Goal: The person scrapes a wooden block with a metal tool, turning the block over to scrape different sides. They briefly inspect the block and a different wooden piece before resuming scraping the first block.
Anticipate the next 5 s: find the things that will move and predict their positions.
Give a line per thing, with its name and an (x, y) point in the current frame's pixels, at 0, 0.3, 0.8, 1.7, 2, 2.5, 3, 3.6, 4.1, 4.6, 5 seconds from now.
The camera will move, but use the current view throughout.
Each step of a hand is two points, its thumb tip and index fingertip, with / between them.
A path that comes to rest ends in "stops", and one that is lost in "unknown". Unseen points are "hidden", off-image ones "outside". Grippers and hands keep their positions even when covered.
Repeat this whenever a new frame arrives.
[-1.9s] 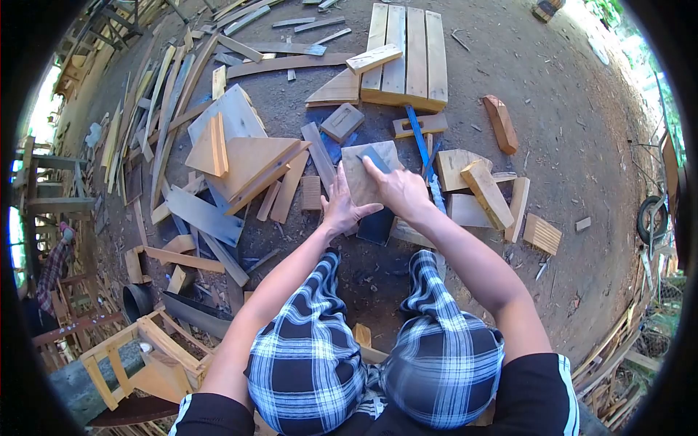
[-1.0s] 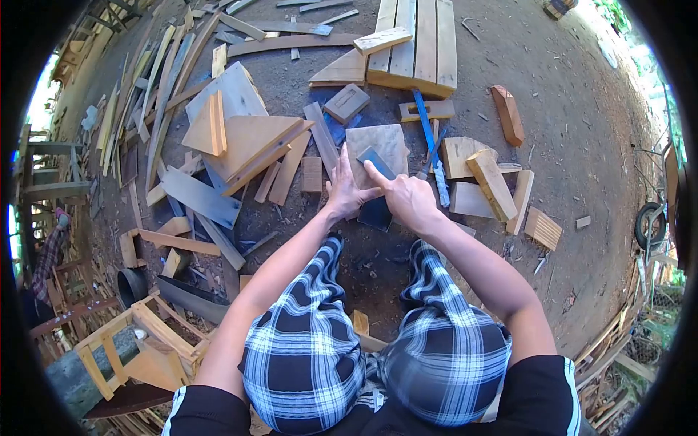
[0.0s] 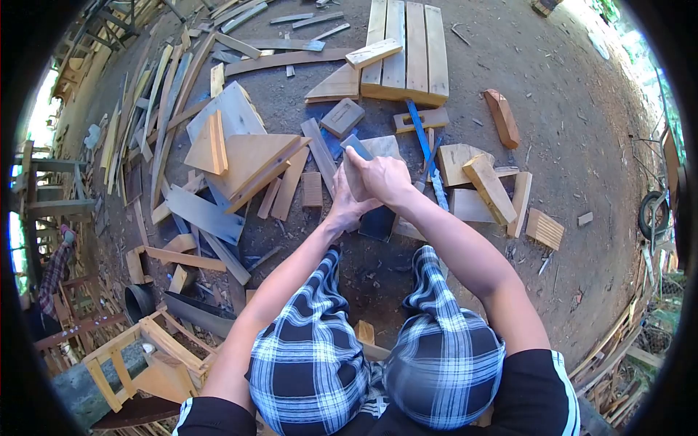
metal scraper: (360, 153) (384, 185) (392, 180) (387, 167) (392, 171) (397, 169) (395, 176) (377, 147) (375, 150) (378, 161) (378, 155)
right hand: (374, 177)/(353, 148) (398, 207)/(372, 177) (409, 204)/(383, 175) (399, 193)/(378, 161) (408, 195)/(384, 162) (411, 193)/(390, 166) (409, 202)/(389, 174) (391, 175)/(370, 144) (387, 177)/(366, 147) (391, 188)/(368, 156) (392, 183)/(372, 155)

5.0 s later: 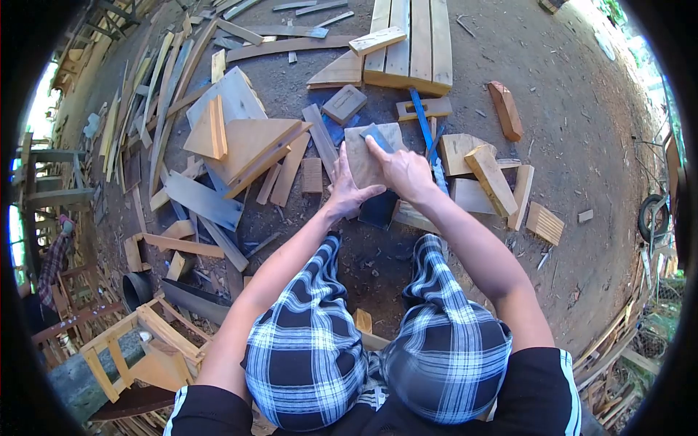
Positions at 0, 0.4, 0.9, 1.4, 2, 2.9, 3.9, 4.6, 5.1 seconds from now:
metal scraper: (380, 142) (383, 135) (395, 142) (408, 158) (409, 160) (407, 162) (407, 135) (408, 141) (406, 136)
right hand: (394, 170)/(374, 141) (397, 164)/(375, 132) (407, 171)/(387, 138) (420, 185)/(402, 154) (420, 183)/(400, 151) (420, 185)/(400, 154) (418, 162)/(398, 130) stops

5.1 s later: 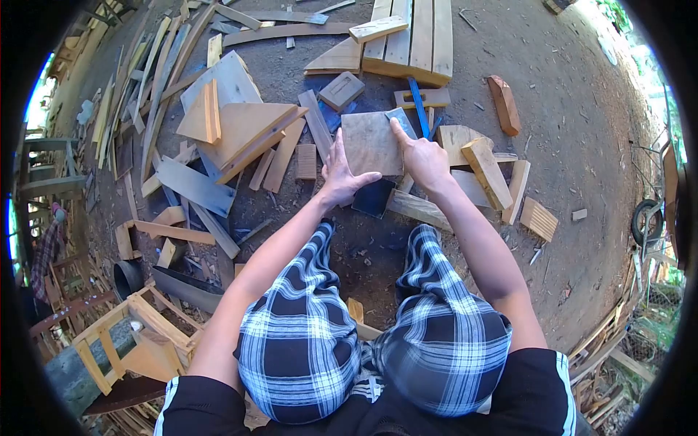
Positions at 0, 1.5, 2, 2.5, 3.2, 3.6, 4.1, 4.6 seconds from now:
metal scraper: (404, 124) (389, 146) (387, 141) (383, 131) (382, 154) (378, 149) (378, 156) (378, 164)
right hand: (415, 154)/(395, 122) (402, 169)/(379, 137) (396, 165)/(376, 133) (392, 157)/(371, 124) (392, 176)/(371, 144) (389, 177)/(369, 144) (392, 181)/(368, 149) (392, 188)/(368, 159)

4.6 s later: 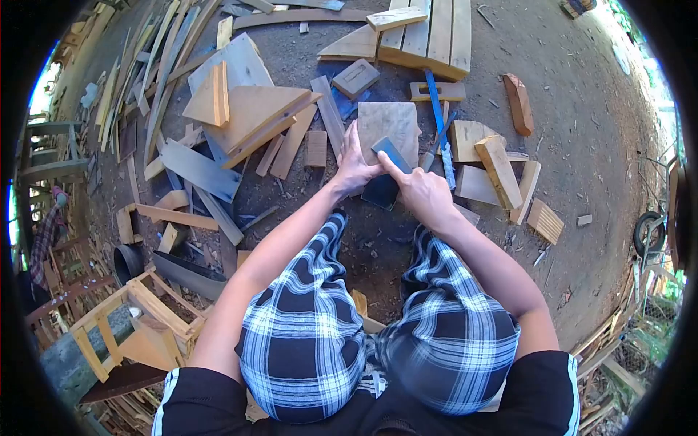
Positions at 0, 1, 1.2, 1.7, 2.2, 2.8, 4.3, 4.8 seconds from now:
metal scraper: (393, 155) (400, 147) (390, 112) (399, 111) (412, 124) (423, 140) (413, 121) (397, 114)
right hand: (405, 181)/(382, 149) (412, 174)/(392, 140) (401, 141)/(382, 109) (413, 140)/(392, 109) (426, 153)/(405, 120) (435, 168)/(413, 132) (424, 150)/(403, 117) (407, 143)/(389, 111)

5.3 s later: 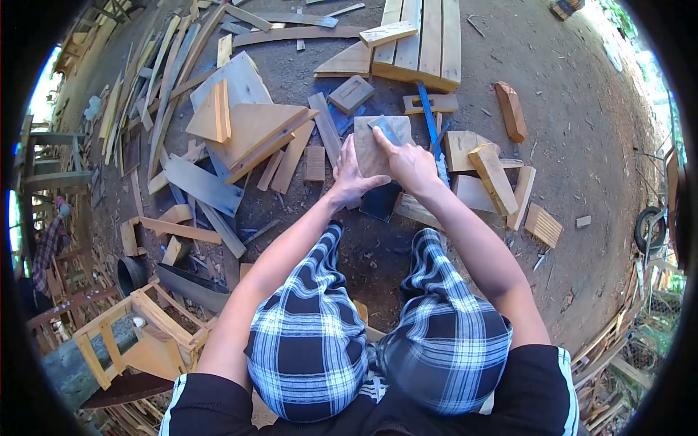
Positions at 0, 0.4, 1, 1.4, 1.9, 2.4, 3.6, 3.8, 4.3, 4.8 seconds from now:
square pale wooden block: (382, 146) (382, 146) (383, 147) (382, 147) (382, 147) (398, 128) (406, 135) (405, 148) (440, 144) (433, 149)
metal scraper: (386, 132) (383, 131) (389, 151) (396, 124) (496, 198) hidden (493, 230) stops
reddish-brown wooden block: hidden hidden hidden hidden hidden (371, 156) (371, 156) (371, 156) (400, 138) (400, 132)
right hand: (400, 162)/(379, 129) (395, 158)/(376, 128) (400, 176)/(381, 144) (409, 146)/(399, 121) (445, 168)/(448, 154) (425, 144)/(416, 153) (429, 154)/(418, 161) (425, 159)/(420, 169) (458, 164)/(449, 167) (452, 166)/(443, 169)

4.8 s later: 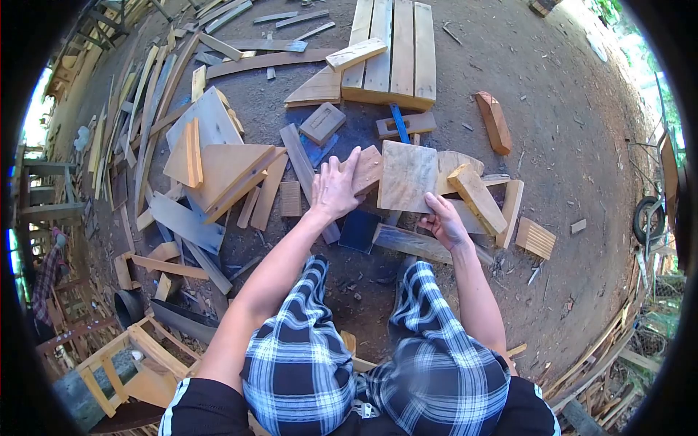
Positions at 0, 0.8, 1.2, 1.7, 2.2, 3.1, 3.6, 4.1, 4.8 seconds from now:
square pale wooden block: (408, 177) (404, 160) (361, 166) (361, 167) (359, 169) (363, 175) (363, 175) (363, 175) (357, 166)
metal scraper: (480, 255) (480, 255) (480, 255) (480, 255) (480, 255) (480, 255) (480, 255) (480, 255) (453, 228)
reddish-brown wooden block: (364, 170) (363, 170) (337, 188) (335, 186) (326, 176) stops
left hand: (357, 198)/(356, 148) (361, 197)/(349, 146) (359, 204)/(322, 166) (350, 202)/(326, 166) (323, 198)/(317, 155) (218, 278)/(214, 253) (243, 246)/(249, 218) (346, 217)/(367, 168) (377, 195)/(394, 167)
right hand: (429, 194)/(421, 196) (429, 181)/(417, 181) (384, 171)/(388, 184) (386, 149)/(379, 164) (390, 153)/(395, 157) unknown

